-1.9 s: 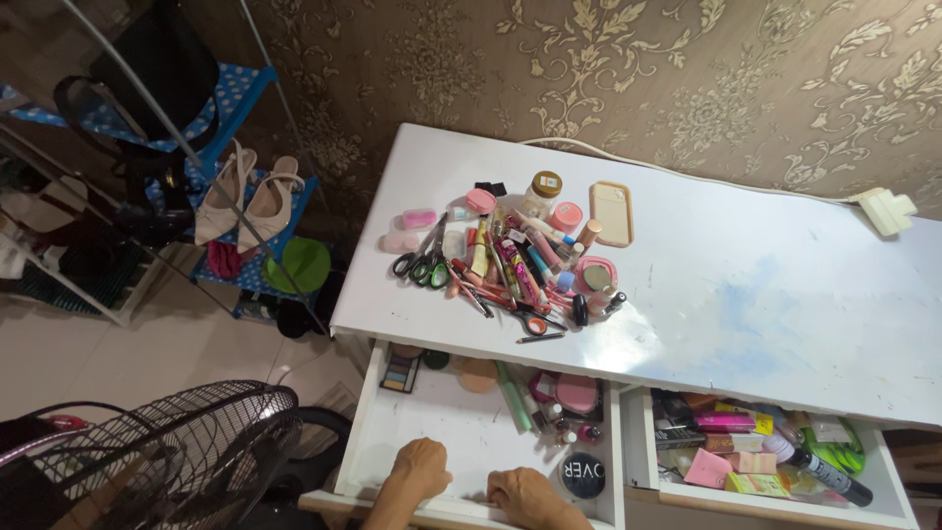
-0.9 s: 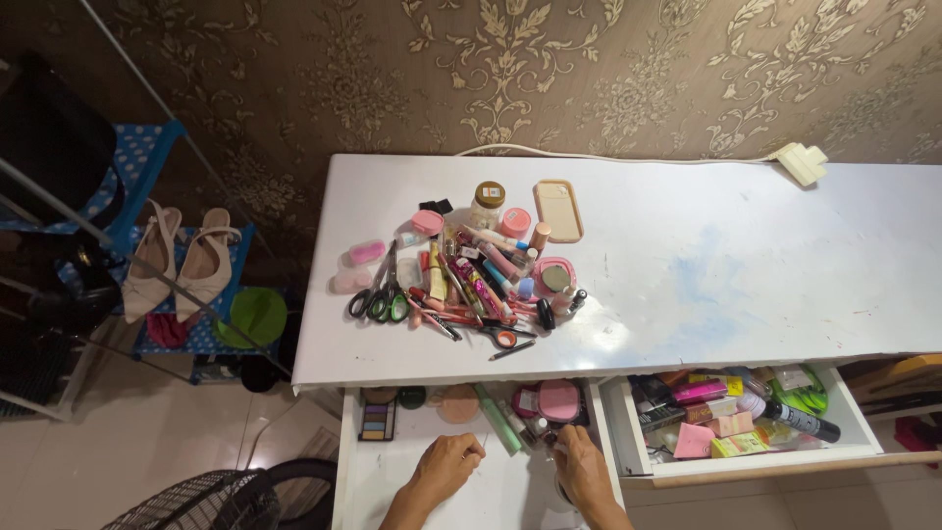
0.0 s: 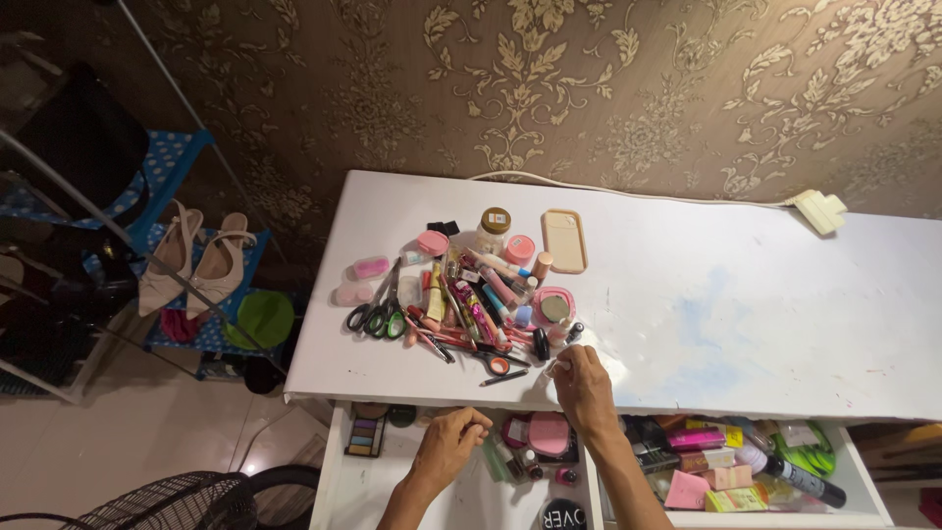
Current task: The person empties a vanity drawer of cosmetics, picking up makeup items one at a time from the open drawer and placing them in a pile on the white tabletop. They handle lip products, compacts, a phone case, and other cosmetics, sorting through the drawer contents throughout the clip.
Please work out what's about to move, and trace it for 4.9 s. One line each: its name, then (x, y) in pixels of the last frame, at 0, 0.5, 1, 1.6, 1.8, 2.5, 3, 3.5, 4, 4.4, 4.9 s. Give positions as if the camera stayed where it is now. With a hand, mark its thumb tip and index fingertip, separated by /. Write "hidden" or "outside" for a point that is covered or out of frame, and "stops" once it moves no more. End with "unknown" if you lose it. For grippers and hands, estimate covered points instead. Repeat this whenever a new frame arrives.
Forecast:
nail polish bottle with dark cap: (531, 468) (531, 468) (531, 468) (530, 474) (544, 456) (571, 354) (564, 355) stops
pink nail polish bottle with black cap: (565, 476) (565, 476) (565, 476) (565, 476) (565, 476) (565, 476) (565, 476) (562, 477) (559, 479) (579, 422) (573, 372)
left hand: (477, 426)/(484, 425) (488, 445)/(495, 441) (483, 470)/(487, 466) (486, 465)/(490, 462) (488, 461)/(492, 458) (495, 451)/(498, 443) (500, 458)/(503, 451) stops
right hand: (559, 363)/(562, 358) (562, 370)/(570, 352) (539, 474)/(539, 462) (537, 479)/(531, 463) (548, 461)/(547, 450) (578, 355)/(579, 341) (584, 395)/(587, 386) (558, 479)/(558, 472) (565, 479)/(558, 469) (575, 423)/(574, 416) (571, 375)/(574, 360)

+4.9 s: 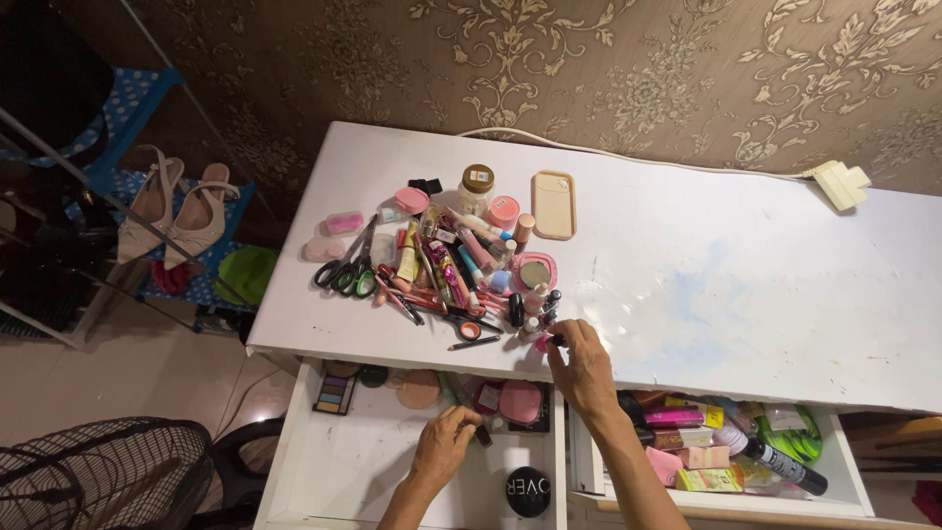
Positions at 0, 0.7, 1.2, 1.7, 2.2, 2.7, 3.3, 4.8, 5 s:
small clear bottle with white cap: (496, 424) (491, 423) (493, 434) (498, 371) (505, 335) stops
mint green cosmetic tube: (447, 395) (447, 395) (447, 395) (447, 395) (447, 395) (447, 395) (459, 411) (425, 379) (417, 305)
left hand: (473, 427)/(475, 420) (493, 434)/(493, 418) (499, 442)/(491, 431) (493, 372)/(487, 362) (503, 337)/(496, 326) (480, 375)/(472, 368) (473, 416)/(449, 422) (428, 397)/(430, 392) (424, 325)/(423, 330)
right hand: (549, 345)/(553, 329) (553, 362)/(562, 341) (552, 360)/(560, 343) (550, 358)/(558, 339) (548, 355)/(557, 336) (551, 358)/(559, 339) (552, 358)/(560, 340) (545, 361)/(549, 352) (522, 333)/(524, 322)

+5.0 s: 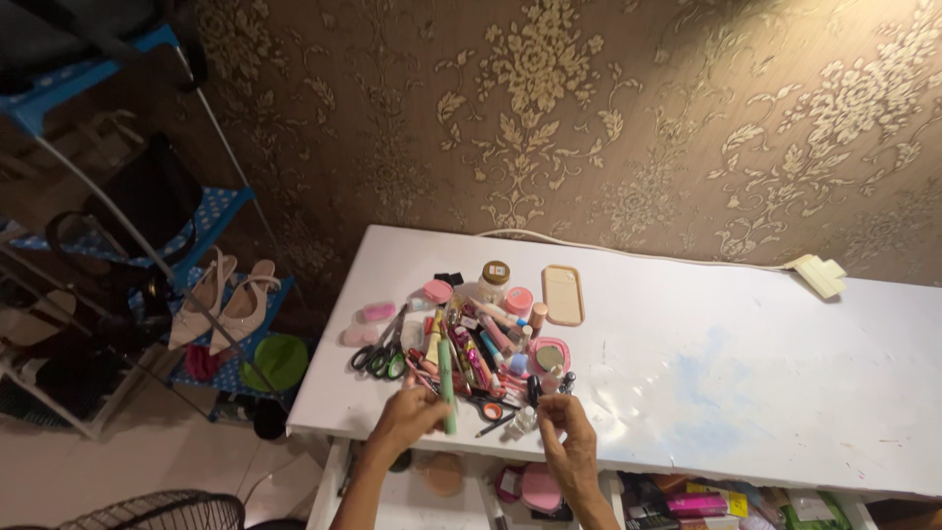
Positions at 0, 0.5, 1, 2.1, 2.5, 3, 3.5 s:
mint green cosmetic tube: (446, 384) (445, 315) (458, 304) stops
frosted gray tube with dark cap: (493, 503) hidden hidden (497, 510) (487, 522) (492, 353) (498, 346)
left hand: (447, 406)/(446, 412) (450, 322)/(442, 341) (449, 306)/(447, 313) (418, 471)/(426, 474) (420, 445)/(429, 445) (420, 376)/(429, 375) (419, 366)/(429, 368)
right hand: (541, 414)/(542, 403) (510, 371)/(512, 359) (507, 379)/(510, 367) outside/(489, 521) (494, 528)/(495, 524) (514, 379)/(508, 370) (512, 346)/(506, 334)

